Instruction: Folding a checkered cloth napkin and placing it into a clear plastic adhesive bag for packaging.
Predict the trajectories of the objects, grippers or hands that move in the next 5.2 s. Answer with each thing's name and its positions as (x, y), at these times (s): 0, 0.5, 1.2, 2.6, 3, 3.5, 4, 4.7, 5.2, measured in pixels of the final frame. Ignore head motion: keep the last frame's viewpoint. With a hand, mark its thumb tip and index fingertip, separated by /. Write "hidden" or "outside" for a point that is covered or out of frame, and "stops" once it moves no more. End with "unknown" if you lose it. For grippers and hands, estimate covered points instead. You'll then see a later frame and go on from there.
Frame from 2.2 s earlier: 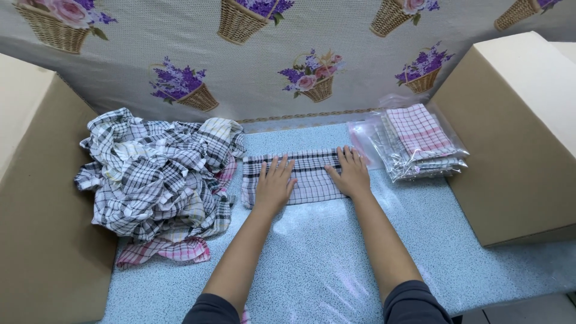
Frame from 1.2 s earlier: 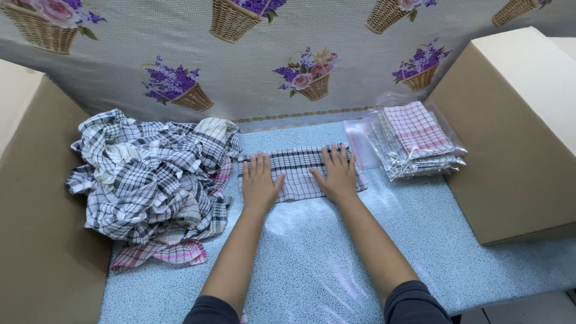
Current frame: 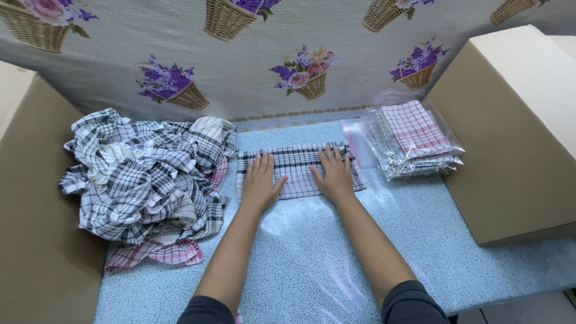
black and white checkered napkin: (300, 172) (299, 171) (295, 170) (283, 180) (276, 179) stops
left hand: (288, 175)/(272, 157) (290, 179)/(279, 161) (267, 171)/(254, 157) (299, 174)/(292, 166) (284, 173)/(280, 158) (274, 172)/(273, 154) (273, 172)/(278, 163) (281, 179)/(287, 156) (279, 188)/(295, 155)
right hand: (309, 164)/(319, 151) (289, 179)/(293, 161) (333, 160)/(334, 154) (317, 158)/(317, 150) (300, 169)/(294, 153) (298, 178)/(290, 170) (287, 199)/(284, 177) (305, 167)/(307, 153) (301, 171)/(300, 150)

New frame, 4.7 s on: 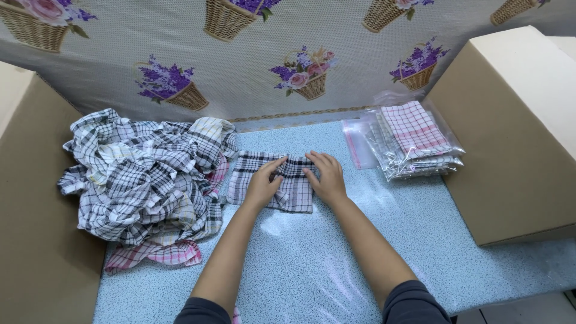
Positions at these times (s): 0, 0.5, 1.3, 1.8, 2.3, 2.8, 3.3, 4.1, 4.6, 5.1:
black and white checkered napkin: (273, 182) (273, 183) (275, 183) (278, 183) (278, 183) (278, 184) (278, 183) (277, 183) (277, 177) (288, 181)
left hand: (281, 180)/(287, 158) (279, 190)/(294, 157) (279, 191)/(276, 173) (278, 195)/(279, 185) (282, 192)/(279, 189) (277, 196)/(274, 193) (318, 209)/(305, 184) (313, 217)/(308, 185) (274, 173)/(285, 176) (264, 164)/(261, 162)
right hand: (305, 168)/(306, 154) (300, 173)/(299, 151) (312, 166)/(312, 166) (312, 168)/(315, 168) (308, 170)/(312, 166) (306, 171)/(307, 166) (309, 169)/(308, 166) (306, 169)/(302, 168) (307, 171)/(311, 170) (312, 165)/(312, 165)

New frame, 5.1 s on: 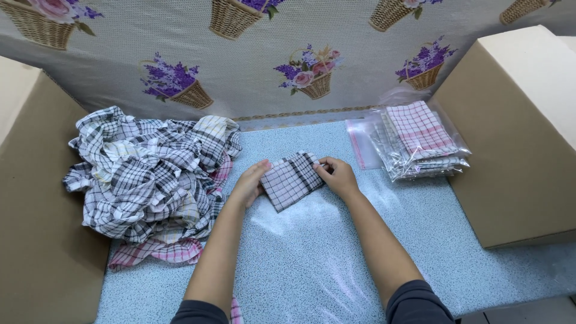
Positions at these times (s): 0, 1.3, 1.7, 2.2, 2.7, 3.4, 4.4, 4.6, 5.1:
black and white checkered napkin: (292, 181) (299, 191) (298, 189) (298, 188) (302, 190) (300, 191) stops
left hand: (267, 164)/(264, 162) (275, 184)/(276, 181) (278, 187)/(277, 184) (274, 182)/(274, 181) (298, 198)/(290, 175) (280, 189)/(276, 176) (281, 184)/(285, 165) (303, 200)/(299, 176) (295, 198)/(290, 170)
right hand: (316, 166)/(316, 165) (318, 173)/(318, 167) (318, 169)/(316, 164) (314, 168)/(316, 164) (316, 170)/(319, 172) (314, 170)/(316, 167) (318, 170)/(315, 160) (319, 167)/(317, 156) (303, 179)/(297, 174)

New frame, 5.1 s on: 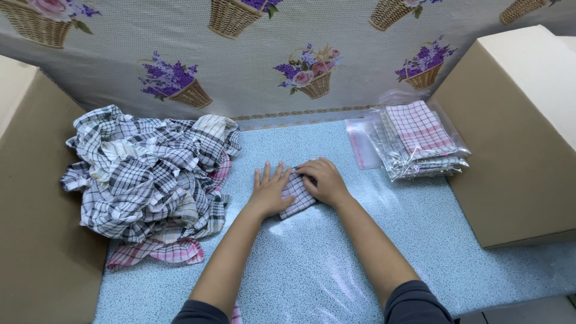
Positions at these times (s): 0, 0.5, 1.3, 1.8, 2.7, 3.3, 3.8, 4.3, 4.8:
black and white checkered napkin: (297, 190) (295, 178) (302, 177) stops
clear plastic adhesive bag: hidden hidden hidden (375, 140) (375, 140) (316, 149) (304, 186) (306, 191) (305, 191)
left hand: (295, 197)/(289, 169) (282, 174)/(282, 158) (289, 187)/(275, 168) (289, 188)/(275, 168) unknown
right hand: (302, 178)/(297, 173) (295, 182)/(302, 162) (325, 160)/(332, 147) (358, 157)/(360, 156) (348, 148)/(347, 149) (299, 172)/(296, 169) (330, 158)/(335, 159) (345, 145)/(351, 144) (326, 152)/(331, 147)

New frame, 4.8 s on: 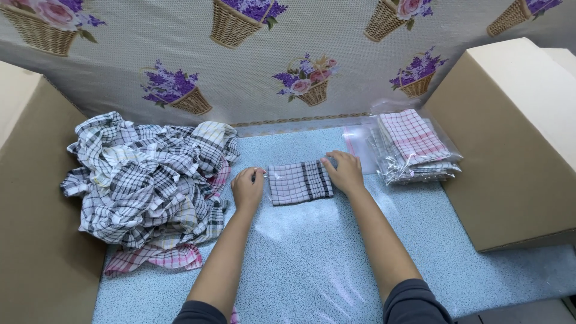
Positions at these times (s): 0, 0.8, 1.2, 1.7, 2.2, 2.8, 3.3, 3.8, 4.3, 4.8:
black and white checkered napkin: (300, 183) (300, 183) (301, 182) (302, 182) (321, 170) (310, 177) (303, 198) (300, 194) (313, 199) (322, 210)
clear plastic adhesive bag: (302, 196) (298, 189) (298, 189) (296, 189) (287, 174) (280, 164) stops
left hand: (260, 172)/(264, 176) (252, 163)/(254, 157) (289, 179)/(294, 178) (285, 187)/(288, 173) (279, 181)/(279, 176) (298, 174)/(298, 162) (287, 180)/(295, 172) (273, 175)/(275, 162) (277, 196)/(276, 181) (279, 193)/(276, 187)
right hand: (323, 158)/(328, 153) (327, 162)/(328, 157) (317, 168)/(320, 159) (317, 173)/(321, 164) (337, 155)/(341, 150) (314, 166)/(312, 145) (297, 189)/(298, 170) (317, 187)/(317, 174) (293, 189)/(288, 175) (309, 200)/(312, 180)

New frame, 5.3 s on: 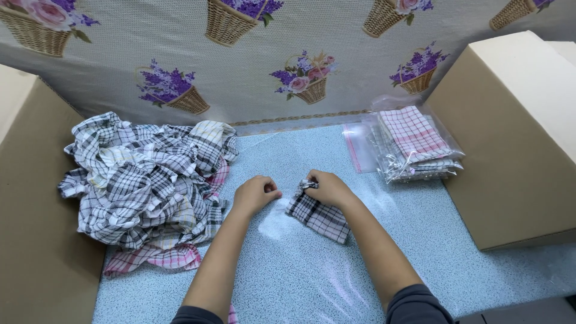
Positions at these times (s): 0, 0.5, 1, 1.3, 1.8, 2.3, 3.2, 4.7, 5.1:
black and white checkered napkin: (319, 212) (324, 202) (315, 206) (312, 208) (311, 208) (315, 208) (308, 197) (303, 195) (303, 195)
clear plastic adhesive bag: (275, 167) (276, 169) (275, 167) (275, 167) (275, 167) (275, 167) (276, 173) (286, 179) (289, 182)
left hand: (280, 194)/(277, 193) (283, 191)/(280, 191) (290, 197)/(284, 193) (287, 194)/(285, 194) (285, 194)/(283, 193) (284, 197)/(283, 195) (287, 190)/(283, 186) (305, 201)/(303, 200) (264, 176)/(256, 161)
right hand: (307, 191)/(306, 185) (319, 179)/(321, 173) (302, 175)/(303, 175) (305, 174)/(305, 172) (303, 178)/(303, 175) (304, 180)/(303, 177) (291, 195)/(294, 177) (286, 201)/(285, 179) (278, 201)/(280, 178)

